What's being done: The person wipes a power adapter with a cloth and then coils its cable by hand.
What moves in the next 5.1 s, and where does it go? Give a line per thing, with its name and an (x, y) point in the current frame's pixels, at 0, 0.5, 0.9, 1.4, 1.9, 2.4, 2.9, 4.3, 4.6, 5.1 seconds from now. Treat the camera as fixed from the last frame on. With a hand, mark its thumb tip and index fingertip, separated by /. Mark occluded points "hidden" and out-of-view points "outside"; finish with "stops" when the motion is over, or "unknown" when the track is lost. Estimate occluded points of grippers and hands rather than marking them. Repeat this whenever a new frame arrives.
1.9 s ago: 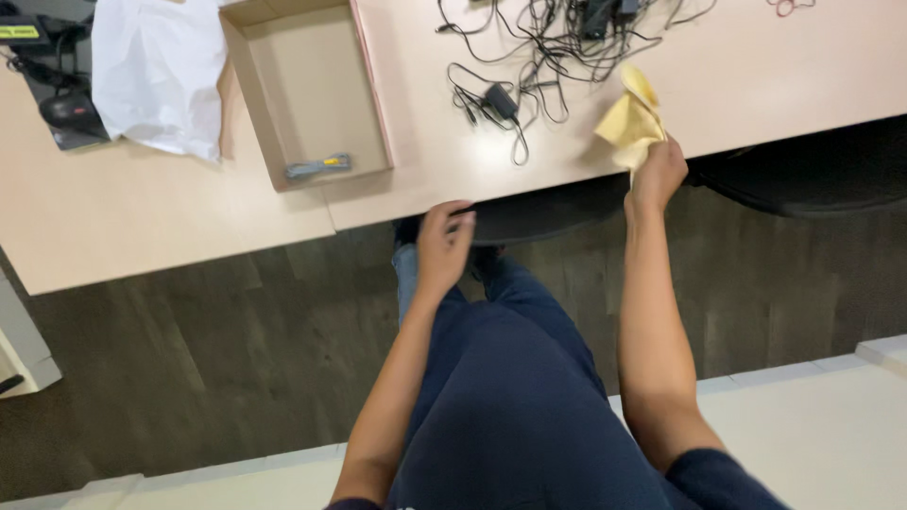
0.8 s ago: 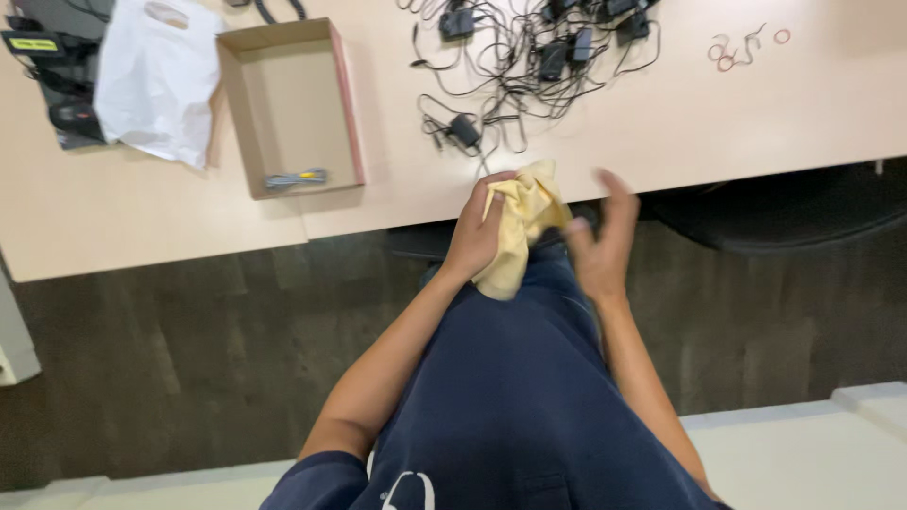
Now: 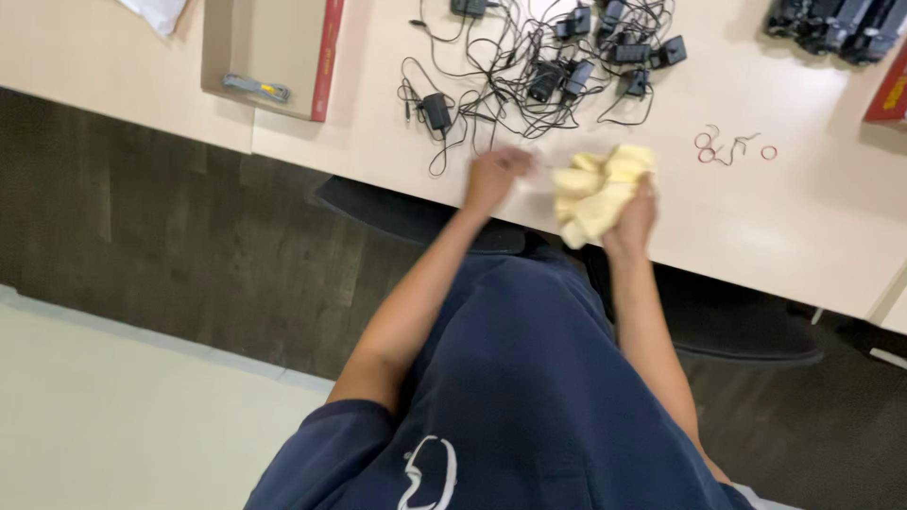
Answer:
yellow cloth: (601, 193) (621, 208) (616, 192) (607, 196) (480, 152) (524, 154) (633, 188) (670, 194) (690, 185) (612, 218)
black power adapter with cable: (435, 112) (441, 104) (416, 113) (415, 118) (462, 161) (521, 215) (562, 214) (615, 218) (606, 189) (462, 117)
left hand: (527, 155)/(531, 153) (457, 107)/(427, 93) (409, 110)/(400, 99) (423, 124)/(419, 85) (463, 196)/(484, 174) (497, 240)/(478, 192) (586, 242)/(575, 202) (629, 229)/(605, 182) (607, 203)/(577, 148) (408, 93)/(381, 49)
right hand: (644, 170)/(624, 160) (668, 203)/(639, 182) (645, 203)/(637, 182) (635, 213)/(628, 179) (473, 186)/(502, 161) (592, 171)/(550, 162) (709, 189)/(670, 148) (655, 201)/(631, 210) (727, 191)/(672, 161) (606, 235)/(603, 209)

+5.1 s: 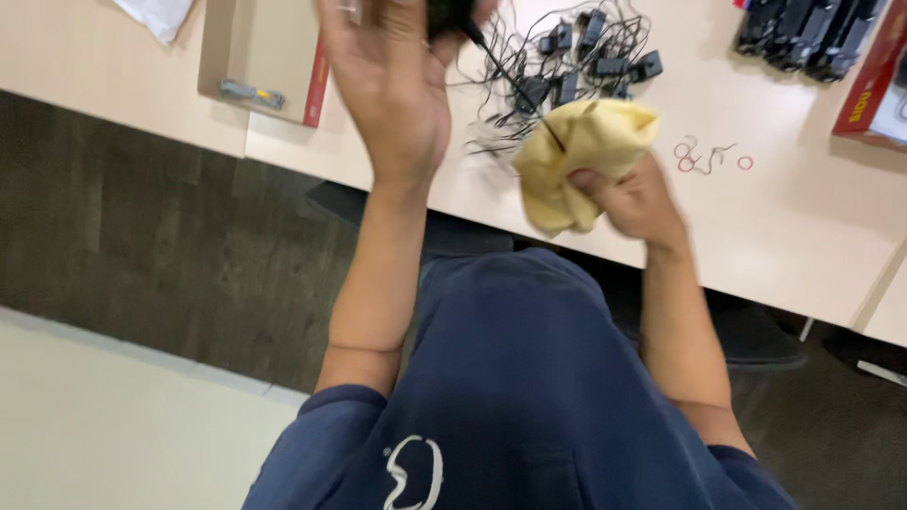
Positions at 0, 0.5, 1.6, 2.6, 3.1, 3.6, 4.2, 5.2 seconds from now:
yellow cloth: (581, 159) (602, 72) (602, 46) (626, 161) stops
black power adapter with cable: (448, 14) (339, 50) hidden hidden hidden hidden (424, 73) hidden
left hand: (401, 3)/outside (310, 44)/outside (570, 50)/(532, 8) (481, 135)/(505, 147) (41, 216)/(136, 231) (478, 83)/(451, 17) (532, 17)/(536, 6) (407, 89)/(420, 85)
right hand: (576, 176)/(573, 156) (619, 38)/(608, 42) outside/(700, 35) (510, 144)/(520, 103) unknown

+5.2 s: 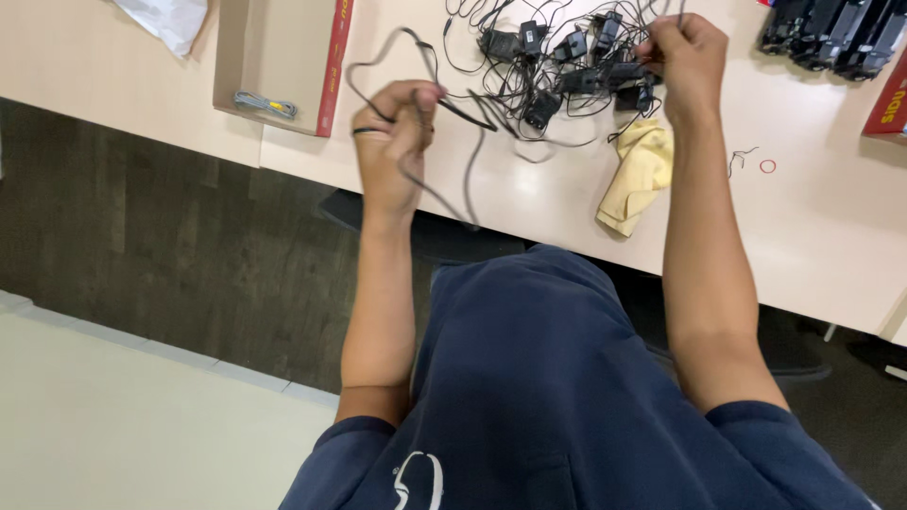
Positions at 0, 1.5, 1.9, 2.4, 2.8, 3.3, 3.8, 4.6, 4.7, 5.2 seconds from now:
yellow cloth: (636, 173) (636, 173) (636, 173) (670, 145) (711, 217) (534, 410) hidden hidden hidden hidden
black power adapter with cable: hidden (407, 171) (376, 198) (433, 204) (481, 226) (489, 319) (595, 230) (576, 189) (590, 232) (593, 218)
left hand: (422, 97)/(435, 92) (381, 121)/(385, 120) (485, 154)/(475, 146) (543, 199)/(527, 162) (577, 283)/(573, 233) (564, 420)/(543, 382) (559, 379)/(579, 300) (609, 212)/(580, 139) (589, 223)/(598, 154) (599, 213)/(623, 181)
right hand: (660, 22)/(653, 27) (736, 81)/(725, 87) (621, 195)/(605, 177) (635, 165)/(658, 155) (699, 202)/(670, 184) (525, 320)/(496, 279) (621, 264)/(629, 173) (667, 252)/(763, 171) (603, 251)/(684, 182) (616, 224)/(618, 213)

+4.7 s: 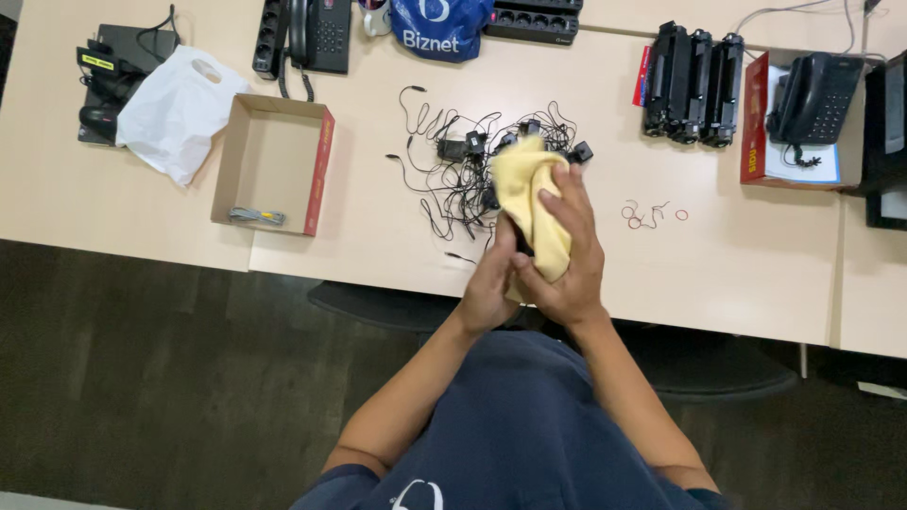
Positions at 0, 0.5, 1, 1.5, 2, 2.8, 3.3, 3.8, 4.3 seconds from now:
yellow cloth: (536, 205) (532, 227) (566, 221) (539, 217) (560, 221) (588, 231) (573, 235) (585, 232) (538, 251)
black power adapter with cable: (520, 241) (526, 242) (530, 243) (518, 236) (514, 232) (515, 226) (553, 240) (509, 226) (521, 220)
left hand: (520, 239)/(517, 192) (532, 245)/(547, 224) (524, 226)/(511, 209) (520, 245)/(513, 209) (518, 236)/(504, 208) (515, 234)/(504, 203) (553, 275)/(546, 215) (524, 254)/(503, 203) (510, 253)/(498, 199)
right hand: (529, 247)/(567, 187) (539, 237)/(537, 226) (585, 229)/(574, 209) (545, 232)/(543, 203) (603, 215)/(578, 210) (636, 210)/(595, 199) (583, 208)/(569, 207) (641, 191)/(575, 187) (533, 228)/(528, 212)

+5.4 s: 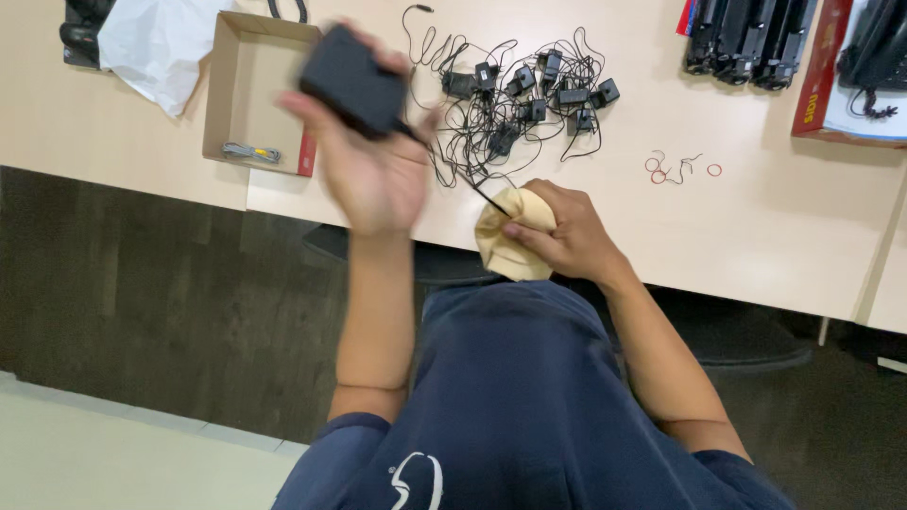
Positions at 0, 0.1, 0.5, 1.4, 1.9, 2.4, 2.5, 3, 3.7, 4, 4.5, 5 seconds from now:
yellow cloth: (513, 234) (536, 234) (547, 207) (572, 192) (537, 211) (556, 203) (595, 205) (592, 147) (519, 234) (557, 233) (578, 245) (553, 237)
black power adapter with cable: (353, 82) (260, 68) (223, 89) (510, 179) (399, 147) (371, 139) (380, 144) (413, 124) (357, 112) (132, 103) (529, 221) (511, 201)
left hand: (280, 109)/(352, 49) (191, 106)/(265, 43) (136, 133)/(199, 63) (549, 203)/(543, 169) (424, 151)/(441, 166) (376, 131)/(399, 166) (381, 127)/(400, 165) (425, 106)/(437, 147) (351, 100)/(376, 119) (91, 77)/(109, 43) (533, 231)/(530, 190) (535, 211)/(520, 178)
right hand: (510, 223)/(515, 205) (522, 224)/(528, 206) (539, 212)/(546, 188) (549, 178)/(564, 163) (529, 213)/(538, 187) (585, 186)/(560, 161) (628, 175)/(582, 147) (621, 162)/(632, 87) (509, 233)/(501, 208) (548, 229)/(543, 213) (557, 234)/(550, 211) (539, 227)/(533, 207)

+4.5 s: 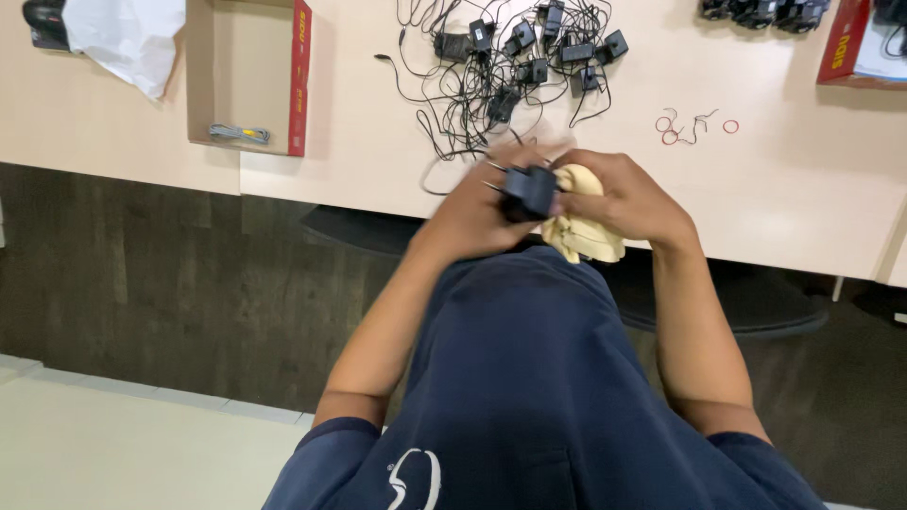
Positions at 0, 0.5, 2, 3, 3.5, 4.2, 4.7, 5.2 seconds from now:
yellow cloth: (582, 215) (555, 208) (592, 218) (537, 182) (673, 138) (605, 164) (649, 154) (691, 215)
black power adapter with cable: (527, 193) (507, 172) (546, 182) (497, 164) (484, 147) (551, 184) (516, 191) (506, 178)
left hand: (532, 203)/(527, 159) (534, 181)/(516, 146) (573, 199)/(557, 175) (534, 155)/(516, 144) (522, 168)/(506, 152) (567, 224)/(556, 194) (552, 206)/(539, 200) (539, 195)/(530, 191)
right hand: (559, 204)/(552, 179) (539, 198)/(533, 176) (570, 194)/(574, 179) (548, 191)/(573, 122) (704, 156)/(711, 99) (668, 126)/(617, 131) (709, 124)/(679, 112) (729, 182)/(727, 185)

